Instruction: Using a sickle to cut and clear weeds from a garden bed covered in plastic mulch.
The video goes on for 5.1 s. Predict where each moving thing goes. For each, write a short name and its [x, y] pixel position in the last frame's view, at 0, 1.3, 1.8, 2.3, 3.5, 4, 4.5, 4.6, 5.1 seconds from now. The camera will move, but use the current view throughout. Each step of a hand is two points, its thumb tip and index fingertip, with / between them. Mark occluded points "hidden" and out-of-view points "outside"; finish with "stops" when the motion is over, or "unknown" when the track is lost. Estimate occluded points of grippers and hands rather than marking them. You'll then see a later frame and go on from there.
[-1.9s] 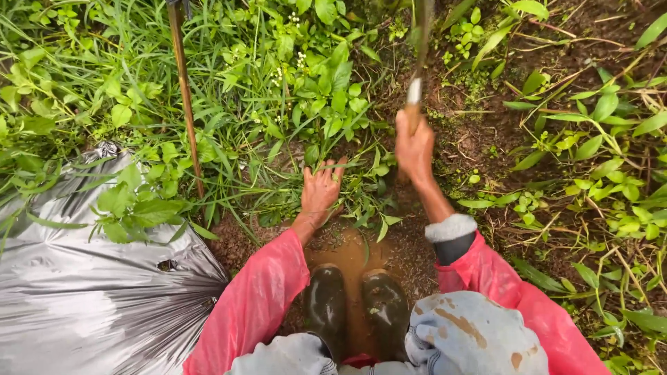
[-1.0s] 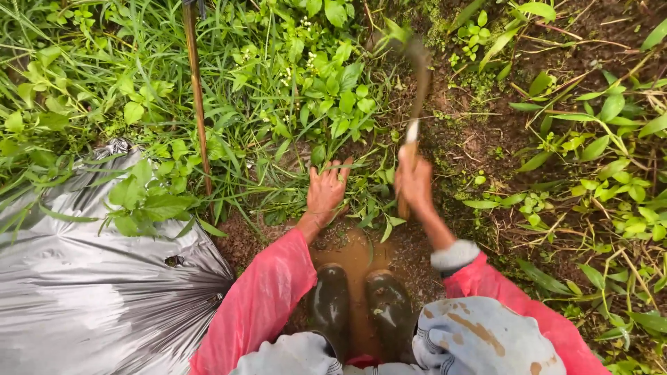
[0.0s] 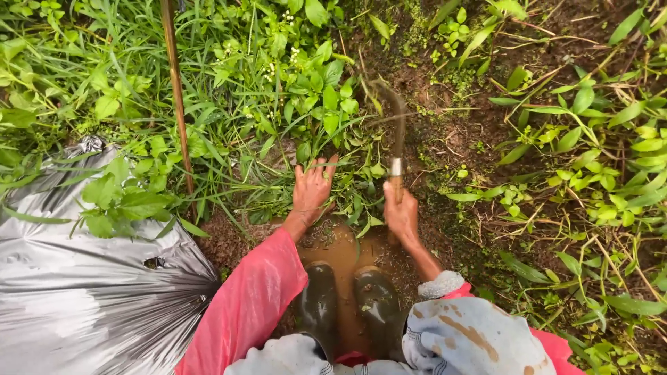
sickle with wooden handle: [397, 157] [403, 184] [411, 193] [412, 154] [398, 173] [418, 197] [405, 143] [391, 124] [390, 167]
bunch of cut green weeds: [333, 190] [366, 162] [357, 171] [356, 173] [349, 220] [360, 199] [354, 213] [352, 216] [331, 210]
left hand: [331, 203]/[331, 163] [341, 170]/[382, 109] [342, 150]/[347, 149] [339, 152]/[343, 150] [334, 207]/[344, 203] [343, 175]/[361, 146] [338, 229]/[328, 192] [345, 231]/[327, 201] [322, 227]/[305, 184]
right hand: [388, 186]/[385, 199] [398, 214]/[394, 229] [405, 220]/[398, 238] [406, 179]/[395, 198] [398, 196]/[392, 218] [416, 228]/[409, 243] [406, 180]/[395, 185] [394, 161]/[386, 166] [391, 200]/[382, 207]

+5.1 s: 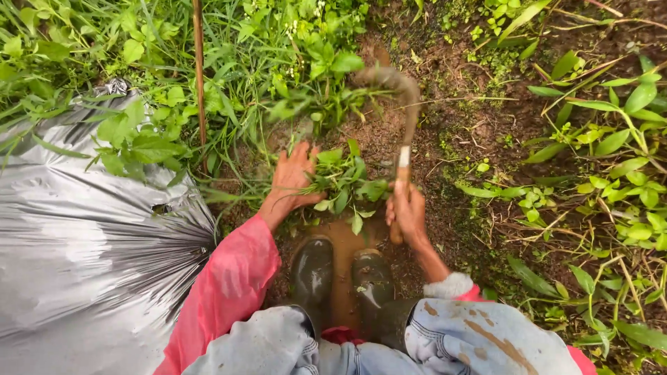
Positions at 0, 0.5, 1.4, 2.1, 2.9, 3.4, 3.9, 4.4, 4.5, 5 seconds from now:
sickle with wooden handle: [405, 148] [399, 161] [374, 106] [394, 118] [409, 123] [400, 92] [381, 61] [410, 78] [390, 74] [380, 86]
bunch of cut green weeds: [336, 182] [332, 185] [332, 185] [311, 203] [318, 197] [324, 193] stops
tall leafy weed with thick pale stem: [328, 68] [328, 68] [296, 54] [252, 189] [235, 145] [235, 145] [235, 145] [235, 145] [235, 145] hidden
left hand: [327, 199]/[316, 153] [331, 141]/[334, 113] [307, 124]/[293, 102] [272, 215]/[284, 198] [290, 226]/[313, 189] [335, 192]/[334, 171] [335, 193]/[334, 168] [335, 194]/[329, 173] [334, 193]/[329, 173] [308, 200]/[302, 147]
right hand: [401, 182]/[390, 188] [397, 195]/[388, 201] [377, 146]/[372, 141] [391, 157]/[382, 159] [396, 156]/[387, 170] [386, 129]/[381, 139] [376, 99]/[379, 108] [393, 117]/[394, 124] [384, 112]/[387, 120] [375, 126]/[382, 133]

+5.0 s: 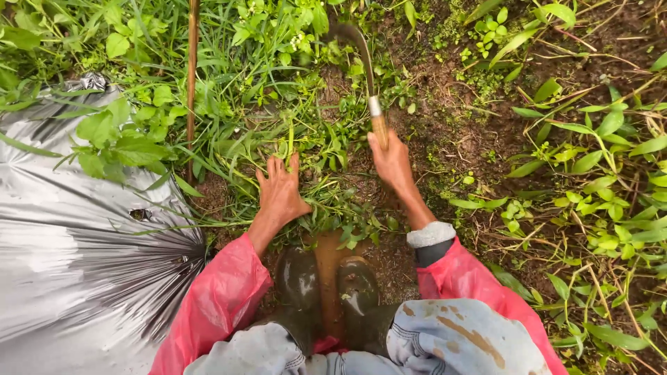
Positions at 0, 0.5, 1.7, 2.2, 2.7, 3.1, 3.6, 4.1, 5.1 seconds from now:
sickle with wooden handle: [373, 99] [383, 116] [369, 142] [359, 182] [361, 196] [383, 172] [392, 146] [359, 163] [328, 193]
bunch of cut green weeds: [318, 198] [317, 197] [318, 196] [324, 198] [315, 185] [319, 188] [320, 192] [315, 190] [297, 204]
left hand: [298, 209]/[293, 156] [295, 209]/[279, 155] [315, 199]/[303, 151] [316, 185]/[317, 125] [298, 176]/[305, 160] [293, 187]/[299, 176] [294, 188]/[302, 175] [293, 190]/[302, 176] [276, 209]/[276, 187]
right hand: [368, 137]/[374, 145] [375, 150]/[373, 161] [370, 176]/[366, 186] [364, 214]/[365, 225] [367, 227]/[368, 237] [377, 204]/[376, 214] [383, 175]/[375, 189] [366, 192]/[361, 208] [346, 214]/[351, 231]

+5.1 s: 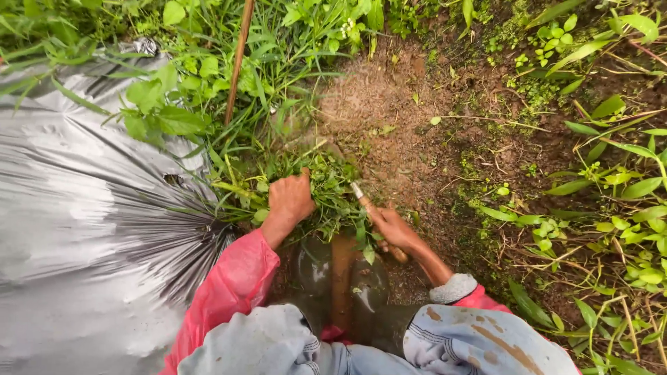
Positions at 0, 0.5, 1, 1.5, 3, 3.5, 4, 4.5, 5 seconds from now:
sickle with wooden handle: [354, 186] [379, 151] [380, 128] [387, 109] [362, 104] [349, 129] [355, 127] [336, 121] [323, 113]
left hand: [300, 195]/[302, 173] [303, 211]/[311, 158] [302, 202]/[281, 148] [311, 203]/[289, 175] [311, 204]/[290, 181] [302, 208]/[289, 179] [293, 206]/[290, 177] stops
right hand: [369, 209]/[371, 228] [384, 182]/[376, 197] [388, 158]/[381, 170] [384, 140]/[373, 155] [370, 127]/[365, 152] [360, 156]/[362, 179] [362, 148]/[362, 170] [345, 141]/[345, 168] [331, 136]/[336, 158]

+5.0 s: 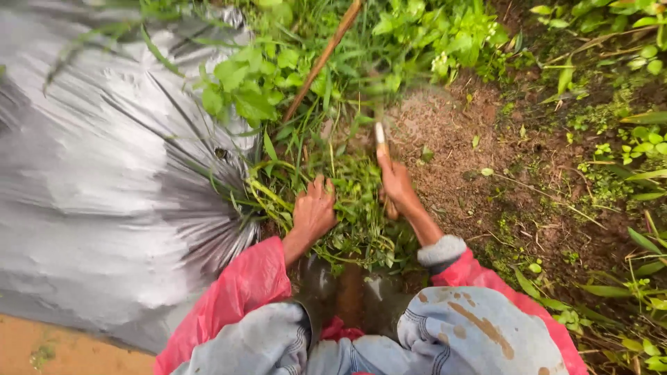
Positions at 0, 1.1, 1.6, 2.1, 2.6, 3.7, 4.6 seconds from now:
sickle with wooden handle: [379, 129] [383, 149] [402, 153] [387, 160] [391, 154] [398, 134] [377, 151]
right hand: [380, 155]/[377, 176] [382, 171]/[381, 203] [400, 178]/[397, 201] [391, 192]/[387, 212] [390, 173]/[384, 196] [397, 159]/[387, 181] [388, 186]/[382, 193]

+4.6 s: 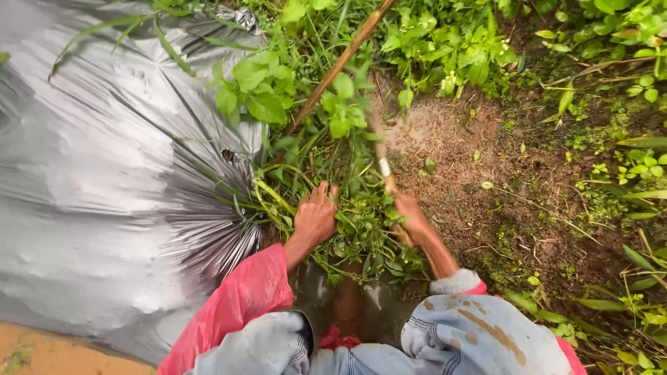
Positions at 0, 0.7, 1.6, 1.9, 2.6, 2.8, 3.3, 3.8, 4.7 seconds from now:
sickle with wooden handle: [382, 161] [372, 170] [411, 164] [406, 163] [392, 162] [406, 159] [390, 159] [384, 177] [397, 176]
bunch of cut green weeds: [352, 219] [346, 223] [335, 216] stops
broad-leaved weed plant: [253, 91] [253, 91] [237, 147] [235, 153] [246, 184] [258, 183] [307, 198] hidden hidden
left hand: [319, 213]/[332, 187] [321, 228]/[333, 187] [275, 119]/[271, 128] [275, 127]/[271, 126] [300, 184]/[297, 184] [311, 179]/[314, 182] [299, 138]/[296, 120] [273, 104]/[275, 113] [281, 111]/[299, 103]
right hand: [394, 197]/[386, 202] [395, 214]/[385, 226] [412, 193]/[406, 210] [407, 194]/[402, 211] [398, 194]/[391, 210] [406, 189]/[400, 205] [396, 189]/[393, 206] [396, 209]/[397, 221] [402, 208]/[401, 217]

